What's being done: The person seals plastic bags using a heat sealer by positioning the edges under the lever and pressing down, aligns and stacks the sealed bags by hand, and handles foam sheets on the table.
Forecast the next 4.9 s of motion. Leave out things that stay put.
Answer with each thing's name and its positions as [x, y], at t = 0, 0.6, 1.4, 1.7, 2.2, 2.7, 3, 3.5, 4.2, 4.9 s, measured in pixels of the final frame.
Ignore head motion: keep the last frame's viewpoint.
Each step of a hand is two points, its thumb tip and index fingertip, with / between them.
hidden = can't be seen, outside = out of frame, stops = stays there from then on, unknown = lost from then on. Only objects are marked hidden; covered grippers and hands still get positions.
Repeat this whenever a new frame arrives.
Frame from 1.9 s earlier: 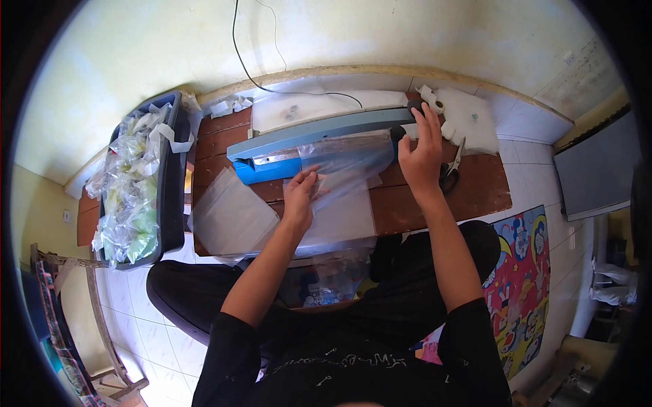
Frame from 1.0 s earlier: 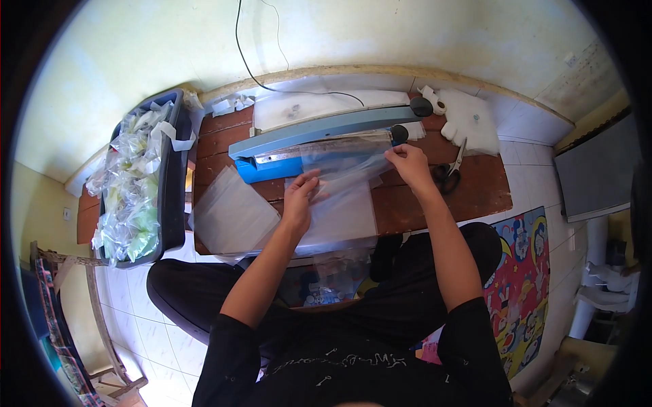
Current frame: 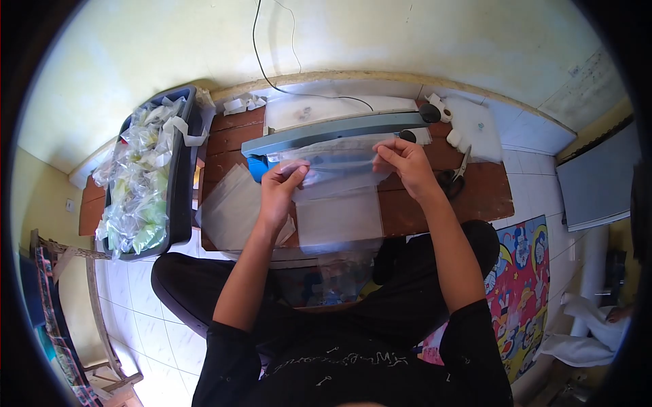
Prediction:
clear plastic bag: [334, 169] [334, 169] [326, 163] [321, 166] [338, 208] [342, 212] stops
clear plastic bag: [241, 212] [241, 212] [241, 212] [241, 212] [241, 212] [241, 212] [241, 212] [246, 211] [296, 170] [345, 190]
left hand: [303, 167]/[307, 162] [282, 157]/[290, 154] [291, 169]/[291, 168] [286, 164]/[288, 164] [308, 227]/[314, 220] [289, 231]/[285, 214] [262, 225]/[254, 214] [243, 209]/[241, 207] [250, 199]/[252, 154] [317, 221]/[307, 157]
right hand: [381, 150]/[375, 150] [372, 150]/[368, 150] [371, 141]/[370, 147] [365, 151]/[363, 151] [384, 226]/[368, 225] [327, 209]/[323, 201] [279, 217]/[276, 208] [268, 206]/[258, 199] [311, 151]/[309, 148] [368, 137]/[362, 149]

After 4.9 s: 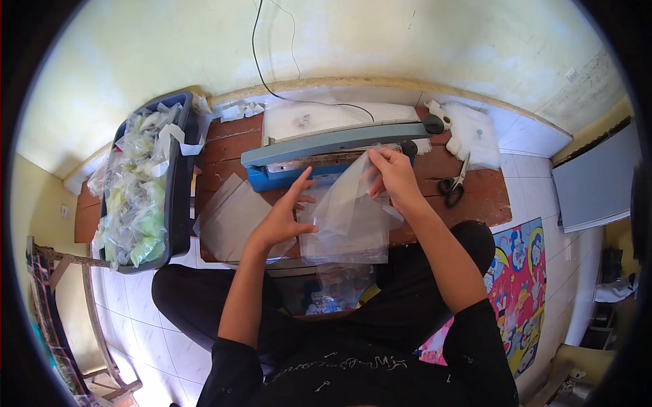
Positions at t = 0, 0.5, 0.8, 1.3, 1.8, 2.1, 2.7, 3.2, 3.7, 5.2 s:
clear plastic bag: [346, 200] [337, 193] [327, 188] [330, 187] [334, 190] [337, 187] [345, 184] [353, 181] stops
left hand: [320, 234]/[309, 169] [312, 200]/[315, 188] [281, 172]/[296, 177] [287, 172]/[295, 173] [293, 173]/[298, 175] [292, 173]/[298, 175] [304, 171]/[311, 175] [316, 165]/[322, 168] [335, 186]/[339, 187] [330, 188]/[334, 185]
right hand: [372, 150]/[366, 161] [372, 154]/[365, 160] [366, 166]/[362, 171] [368, 167]/[366, 171] [374, 162]/[371, 166] [371, 159]/[368, 165] [381, 166]/[380, 169] [391, 162]/[390, 167] [397, 162]/[393, 167] [421, 146]/[426, 123]

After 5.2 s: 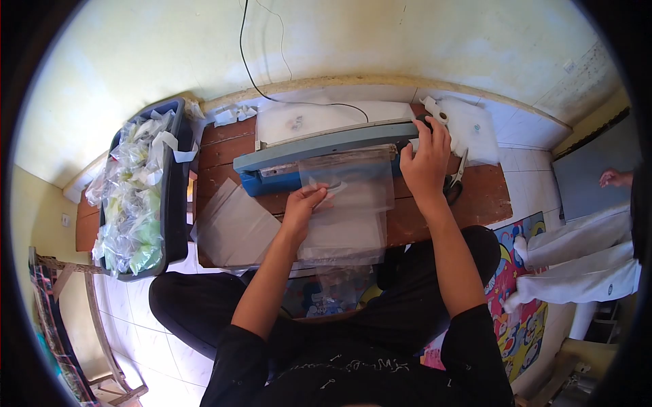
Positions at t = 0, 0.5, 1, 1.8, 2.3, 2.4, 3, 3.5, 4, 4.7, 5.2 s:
left hand: [324, 190]/[328, 187] [324, 193]/[328, 190] [326, 197]/[329, 190] [320, 178]/[326, 176] [334, 180]/[336, 177] [335, 180]/[336, 177] [334, 179]/[337, 175] [333, 177]/[337, 173] [333, 176]/[337, 172] [331, 177]/[334, 172] [327, 176]/[330, 172]
right hand: [414, 144]/[419, 121] [415, 145]/[422, 125] [389, 167]/[390, 171] [393, 169]/[390, 171] [392, 167]/[388, 170] [393, 166]/[389, 169] [397, 163]/[394, 165] [420, 152]/[430, 150] [419, 146]/[431, 122] stops

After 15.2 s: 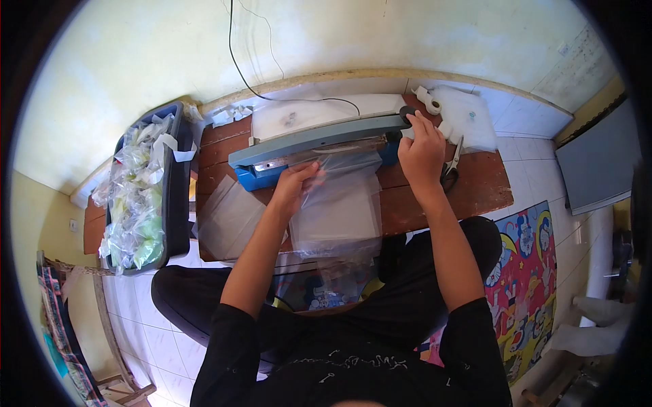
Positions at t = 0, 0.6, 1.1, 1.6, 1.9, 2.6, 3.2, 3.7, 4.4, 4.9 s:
clear plastic bag: [335, 171] [335, 172] [334, 168] [328, 171] [326, 169] [291, 172] [327, 204] [329, 208] [325, 212] [325, 212]
left hand: [315, 165]/[319, 164] [314, 163]/[318, 162] [315, 174]/[317, 165] [297, 172]/[301, 160] [283, 161]/[290, 158] [251, 173]/[254, 164] [283, 196]/[283, 187] [289, 222]/[288, 211] [261, 231]/[255, 224] [254, 220]/[244, 204]
right hand: [411, 136]/[411, 115] [378, 155]/[381, 157] [380, 161]/[381, 162] [371, 161]/[367, 158] [367, 155]/[363, 157] [355, 151]/[355, 156] [361, 172]/[364, 175] [358, 179]/[367, 177] [268, 220]/[272, 208] [261, 206]/[263, 202]

